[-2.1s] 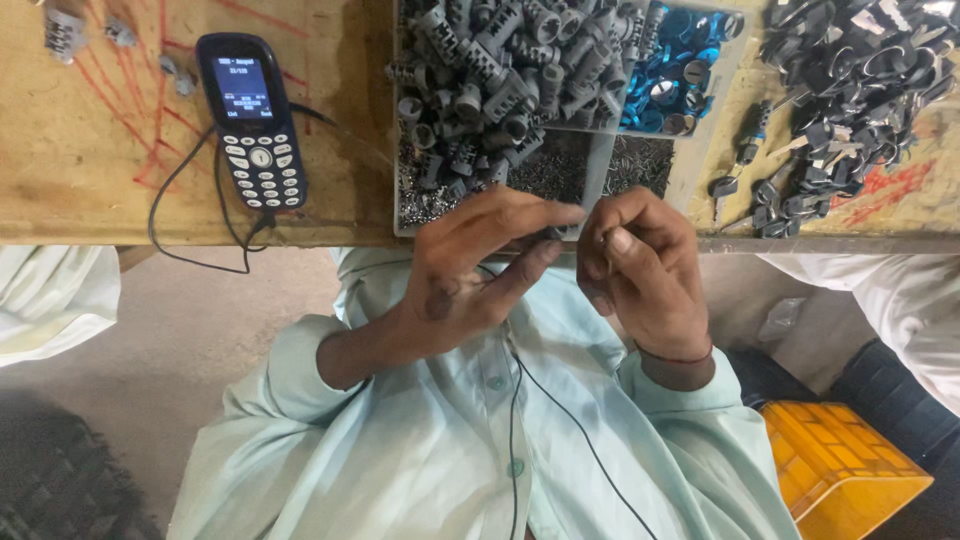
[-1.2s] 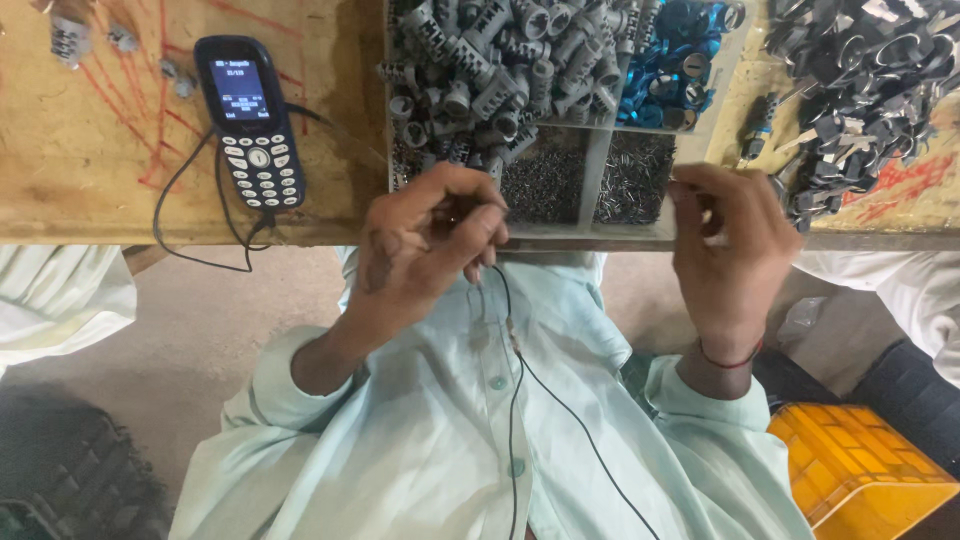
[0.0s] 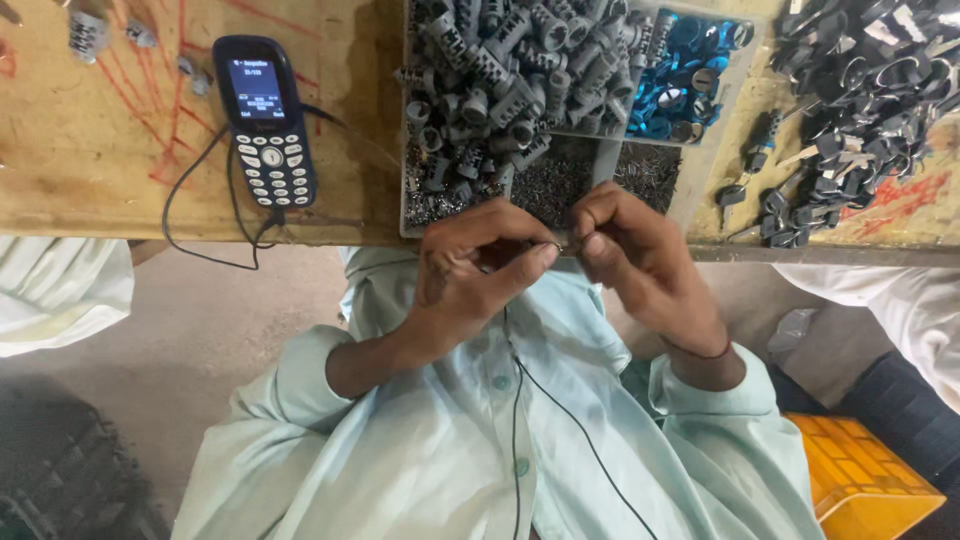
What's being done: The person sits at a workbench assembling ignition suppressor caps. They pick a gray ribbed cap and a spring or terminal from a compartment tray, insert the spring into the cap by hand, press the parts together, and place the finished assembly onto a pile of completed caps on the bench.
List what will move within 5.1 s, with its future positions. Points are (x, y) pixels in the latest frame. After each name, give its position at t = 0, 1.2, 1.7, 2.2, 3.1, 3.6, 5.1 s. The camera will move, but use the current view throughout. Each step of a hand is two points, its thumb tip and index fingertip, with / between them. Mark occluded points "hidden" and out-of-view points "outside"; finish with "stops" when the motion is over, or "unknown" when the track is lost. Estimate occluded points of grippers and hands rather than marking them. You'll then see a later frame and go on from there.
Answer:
small gray lock core: (540, 247) (544, 270) (515, 278) (515, 266) (506, 243) (508, 249) hidden
left hand: (547, 254)/(545, 246) (551, 271)/(558, 253) (552, 266)/(552, 245) (549, 266)/(554, 249) (559, 246)/(562, 238) (562, 257)/(566, 249) (564, 262)/(560, 252)
right hand: (577, 232)/(577, 234) (584, 265)/(572, 259) (573, 261)/(591, 244) (612, 237)/(618, 220) (575, 254)/(588, 249) (589, 260)/(584, 258) (598, 254)/(613, 223)

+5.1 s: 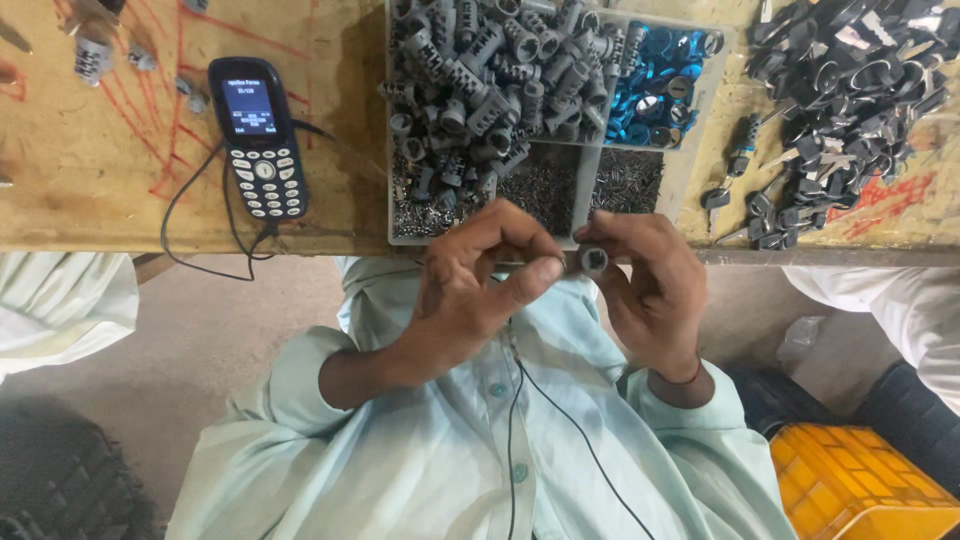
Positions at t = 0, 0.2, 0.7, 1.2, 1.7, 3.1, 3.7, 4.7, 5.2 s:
key pair with attached lock cylinder: (735, 166) (735, 166) (735, 166) (735, 166) hidden (728, 201) (573, 236) hidden hidden
gray slotted lock barrel: (594, 260) (584, 267) (574, 267) (563, 266) (568, 267) (558, 281) (562, 271) hidden hidden
blue metal cap: hidden hidden hidden hidden (664, 145) (575, 281) hidden hidden hidden
left hand: (555, 269)/(551, 259) (560, 281)/(555, 273) (557, 277)/(548, 268) (560, 273)/(558, 235) (559, 285)/(570, 273) (576, 290)/(585, 264) (559, 283)/(569, 243) (451, 229)/(448, 226) (539, 238)/(546, 216)
right hand: (589, 261)/(602, 229) (592, 256)/(595, 239) (594, 261)/(575, 233) (569, 266)/(577, 222) (672, 149)/(674, 145) (732, 211)/(751, 190) (568, 301)/(611, 257) (567, 225)/(550, 197) (577, 236)/(565, 233)

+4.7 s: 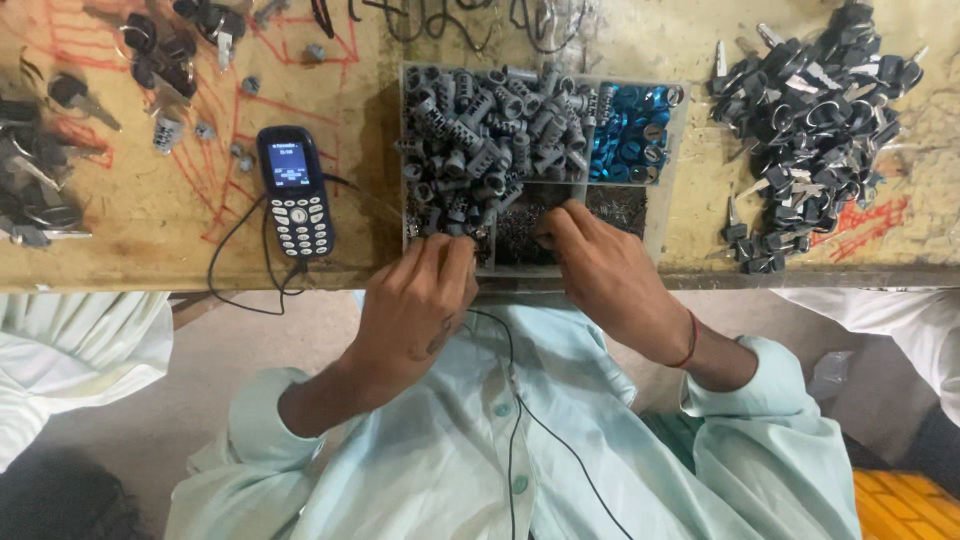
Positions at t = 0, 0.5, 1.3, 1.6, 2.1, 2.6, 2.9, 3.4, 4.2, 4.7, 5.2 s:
gray slotted lock barrel: hidden hidden hidden hidden hidden hidden hidden hidden hidden (589, 291) (561, 291)
left hand: (461, 267)/(458, 263) (541, 271)/(547, 251) (532, 291)/(535, 283) (549, 288)/(549, 277) (547, 282)/(556, 274) (568, 308)/(575, 295) (605, 283)/(610, 270) (610, 264)/(617, 262) (558, 339)/(560, 332) (558, 306)/(556, 303) (549, 301)/(545, 296)
right hand: (569, 260)/(552, 235) (578, 269)/(567, 268) (590, 260)/(591, 248) (633, 246)/(631, 238) (572, 290)/(582, 278) (600, 309)/(589, 304) (631, 289)/(660, 275) (632, 278)/(631, 266) (565, 230)/(573, 208) (588, 297)/(578, 272) (593, 311)/(567, 278)

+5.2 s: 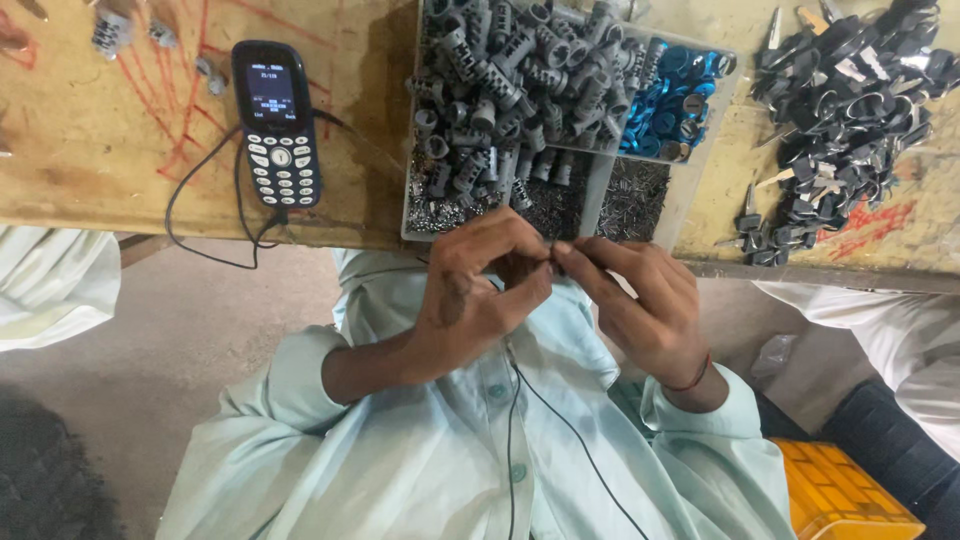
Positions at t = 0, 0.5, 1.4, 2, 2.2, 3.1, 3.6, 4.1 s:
black-headed key pair on ring: hidden hidden hidden hidden hidden (600, 305) (731, 218) (731, 218)
gray slotted lock barrel: (557, 264) (550, 273) (561, 271) (544, 297) (560, 286) (571, 299) (721, 177) (721, 177)
blue metal cap: hidden hidden (573, 271) (560, 303) (576, 290) (587, 303) (727, 192) (727, 192)
left hand: (548, 276)/(544, 271) (548, 281)/(551, 271) (549, 283)/(546, 283) (548, 313)/(563, 282) (570, 305)/(584, 273) (567, 322)/(585, 267) (441, 248)/(460, 223) (498, 257)/(499, 224)
right hand: (587, 288)/(569, 253) (655, 129)/(673, 102) (582, 279)/(580, 256) (672, 242)/(697, 220) (724, 220)/(740, 215) (600, 328)/(602, 245) (572, 224)/(578, 211) (570, 228)/(574, 214)

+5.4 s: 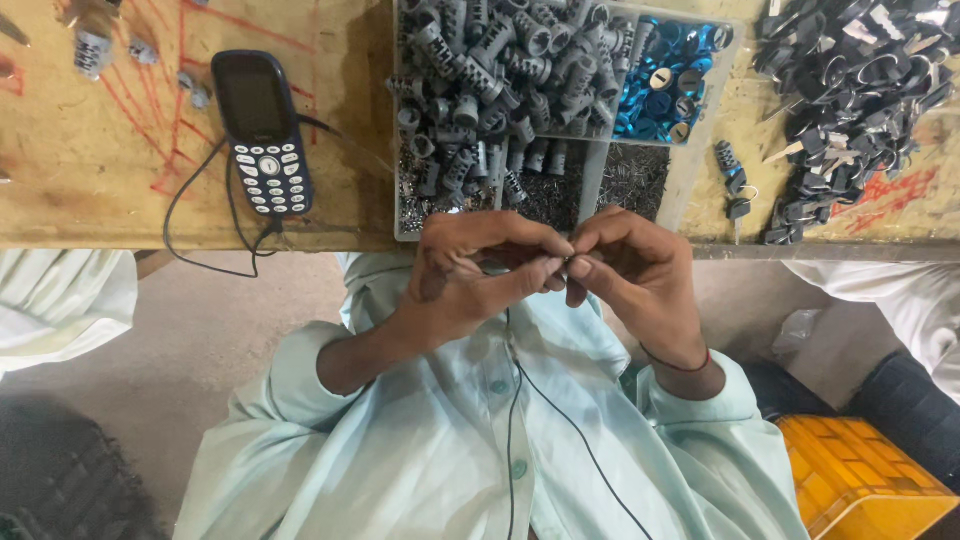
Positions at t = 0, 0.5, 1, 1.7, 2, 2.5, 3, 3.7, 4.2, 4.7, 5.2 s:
gray slotted lock barrel: hidden hidden hidden hidden hidden hidden hidden hidden (585, 270) (573, 277) (565, 285)
left hand: (554, 260)/(567, 247) (544, 283)/(549, 270) (546, 284)/(552, 271) (558, 259)/(568, 248) (560, 285)/(566, 268) (559, 290)/(569, 272) (551, 307)/(563, 291) (550, 278)/(551, 274) (560, 282)/(557, 277) (557, 291)/(545, 284) (559, 298)/(543, 295)
right hand: (581, 266)/(580, 253) (583, 253)/(585, 234) (632, 204)/(637, 186) (578, 268)/(597, 257) (583, 282)/(599, 271) (581, 281)/(599, 266) (564, 309)/(573, 297) (598, 170)/(603, 155) (600, 265)/(587, 242) (591, 272)/(578, 255) (588, 283)/(568, 269)

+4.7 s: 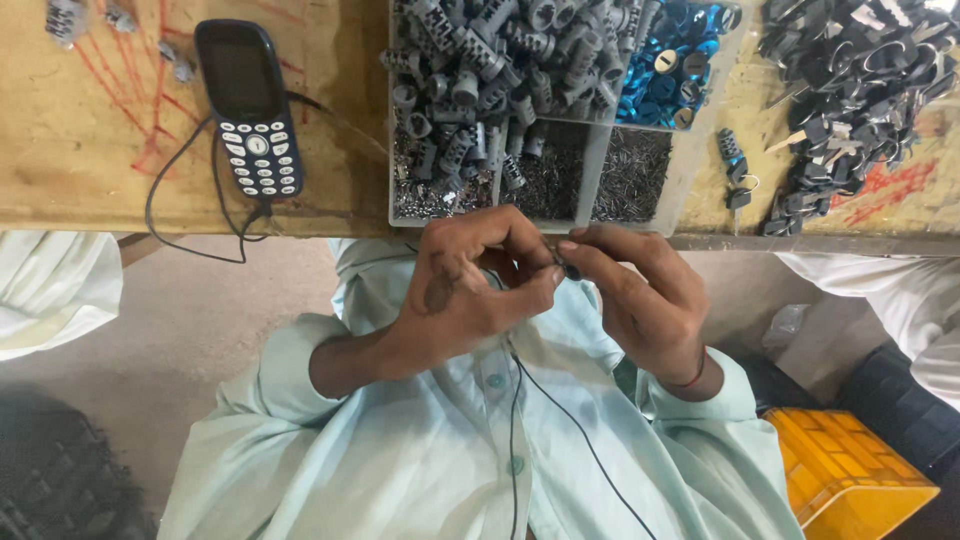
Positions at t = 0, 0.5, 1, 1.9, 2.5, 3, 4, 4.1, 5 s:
black-headed key pair on ring: (738, 186) (738, 186) (738, 186) (738, 186) (738, 186) (738, 186) (738, 186) (738, 186) (672, 230)
gray slotted lock barrel: (727, 143) (727, 143) (727, 143) (727, 143) (727, 143) (727, 143) (727, 143) (727, 143) (751, 160)
gray slotted lock barrel: (570, 267) (561, 275) hidden hidden hidden (566, 234) (554, 257) (555, 258) (562, 264)
blue metal cap: (735, 158) (735, 158) (735, 158) (735, 158) (735, 158) (735, 158) (735, 158) (735, 158) (720, 185)
left hand: (554, 281)/(541, 274) (555, 288)/(539, 285) (514, 251)/(516, 217) (525, 239)/(525, 213) (608, 272)/(622, 231) (562, 245)/(570, 229) (540, 274)/(540, 267) (544, 282)/(553, 277) (562, 276)/(579, 243)
right hand: (588, 262)/(575, 245) (584, 274)/(566, 259) (528, 263)/(529, 211) (532, 252)/(545, 207) (653, 254)/(672, 204) (678, 68)/(679, 58) (580, 266)/(579, 232) (576, 275)/(587, 219) (624, 252)/(688, 245)

